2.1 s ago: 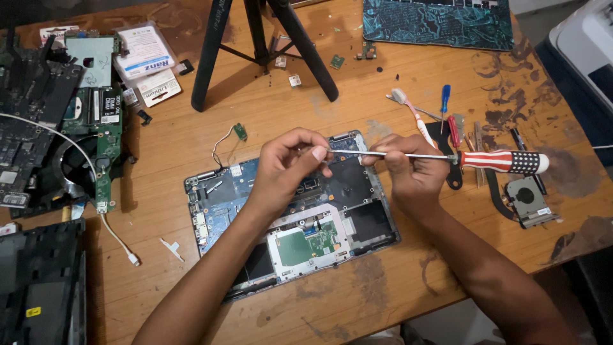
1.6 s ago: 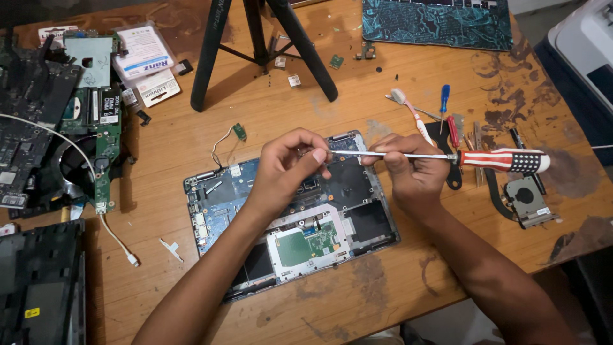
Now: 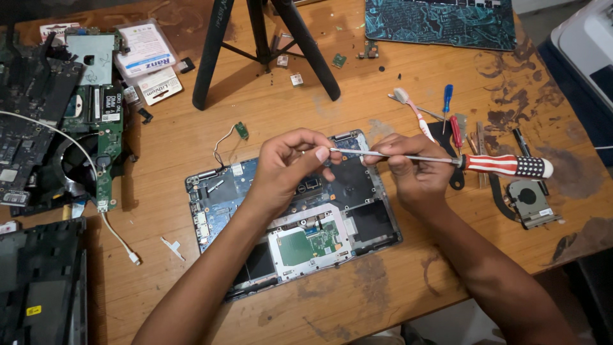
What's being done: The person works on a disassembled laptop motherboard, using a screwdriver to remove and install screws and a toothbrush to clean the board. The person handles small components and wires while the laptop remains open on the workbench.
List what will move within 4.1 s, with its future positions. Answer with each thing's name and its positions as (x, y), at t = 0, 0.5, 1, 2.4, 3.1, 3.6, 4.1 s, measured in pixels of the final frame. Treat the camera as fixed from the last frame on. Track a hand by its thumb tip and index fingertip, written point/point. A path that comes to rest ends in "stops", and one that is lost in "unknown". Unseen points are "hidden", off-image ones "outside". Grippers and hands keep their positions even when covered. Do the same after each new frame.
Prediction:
large screwdriver with American flag handle: (466, 162) (466, 164) (467, 158) (375, 111) (350, 107) (339, 110) (344, 109)
left hand: (324, 150)/(331, 147) (323, 150)/(330, 151) (326, 150)/(334, 145) (287, 149)/(285, 144) (288, 149)/(287, 147) (301, 157)/(304, 151) (306, 157)/(305, 153)
right hand: (393, 160)/(388, 154) (392, 162)/(385, 156) (394, 153)/(391, 152) (337, 131)/(335, 138) (320, 131)/(319, 137) stops

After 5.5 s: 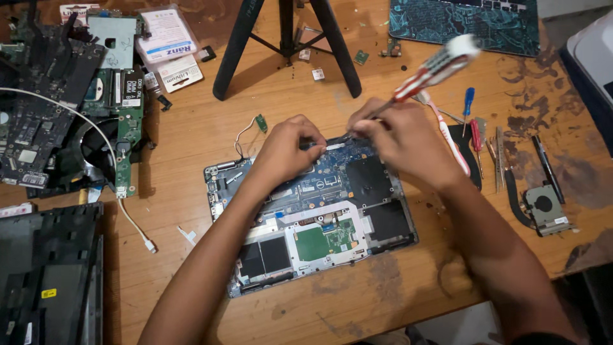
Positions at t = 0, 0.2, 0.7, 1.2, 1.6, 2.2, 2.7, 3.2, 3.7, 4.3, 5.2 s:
large screwdriver with American flag handle: (398, 97) (479, 89) (586, 82) (502, 121) (490, 120) stops
small red screwdriver: (477, 147) (477, 147) (477, 147) (477, 147) (480, 140) (497, 92) (342, 122) stops
right hand: (363, 121)/(357, 126) (415, 108)/(403, 114) (532, 124)/(532, 124) (489, 148)/(506, 149) (481, 148)/(489, 145) (480, 102)/(487, 86) (338, 129)/(341, 120) (336, 131)/(339, 117) (334, 133)/(340, 116) (332, 135)/(337, 118) (330, 128)/(337, 115)

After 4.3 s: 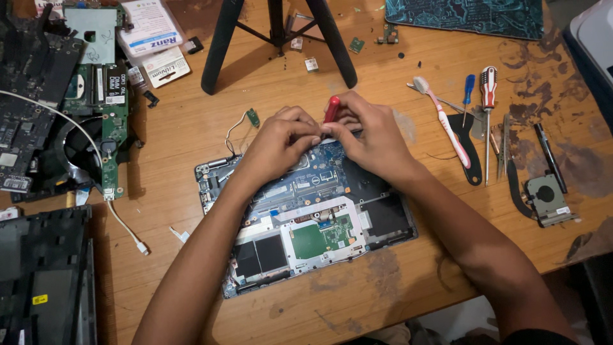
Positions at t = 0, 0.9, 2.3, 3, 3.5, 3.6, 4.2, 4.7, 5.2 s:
small red screwdriver: (330, 115) (332, 112) (323, 118) (327, 118) (325, 119) (325, 119) (322, 116) (353, 96) (368, 84)
left hand: (318, 142)/(323, 134) (319, 140)/(320, 127) (317, 139)/(321, 129) (317, 139)/(320, 130) (317, 139)/(320, 130) (316, 139)/(319, 130) (302, 126)/(306, 117) (311, 135)/(311, 132) (318, 146)/(316, 140)
right hand: (325, 127)/(330, 110) (323, 120)/(330, 106) (327, 123)/(321, 111) (330, 123)/(320, 114) (328, 125)/(318, 118) (330, 125)/(319, 118) (322, 126)/(315, 117) (356, 89)/(357, 72) (373, 75)/(376, 56)

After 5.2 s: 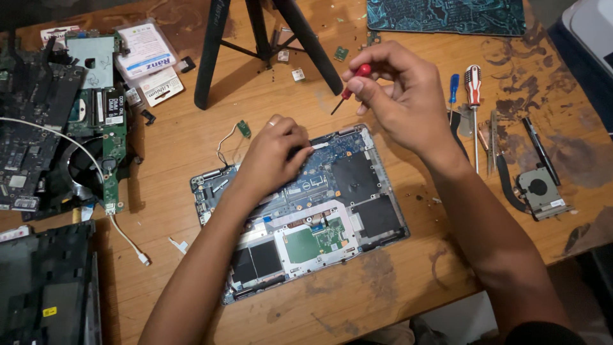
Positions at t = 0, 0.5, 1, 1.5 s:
small red screwdriver: (349, 91) (384, 67) (429, 112) (472, 102)
left hand: (310, 152)/(307, 147) (309, 152)/(305, 147) (306, 145)/(303, 143) (306, 138)/(307, 132)
right hand: (353, 82)/(354, 64) (394, 63)/(401, 48) (448, 116)/(453, 113) (480, 108)/(485, 109)

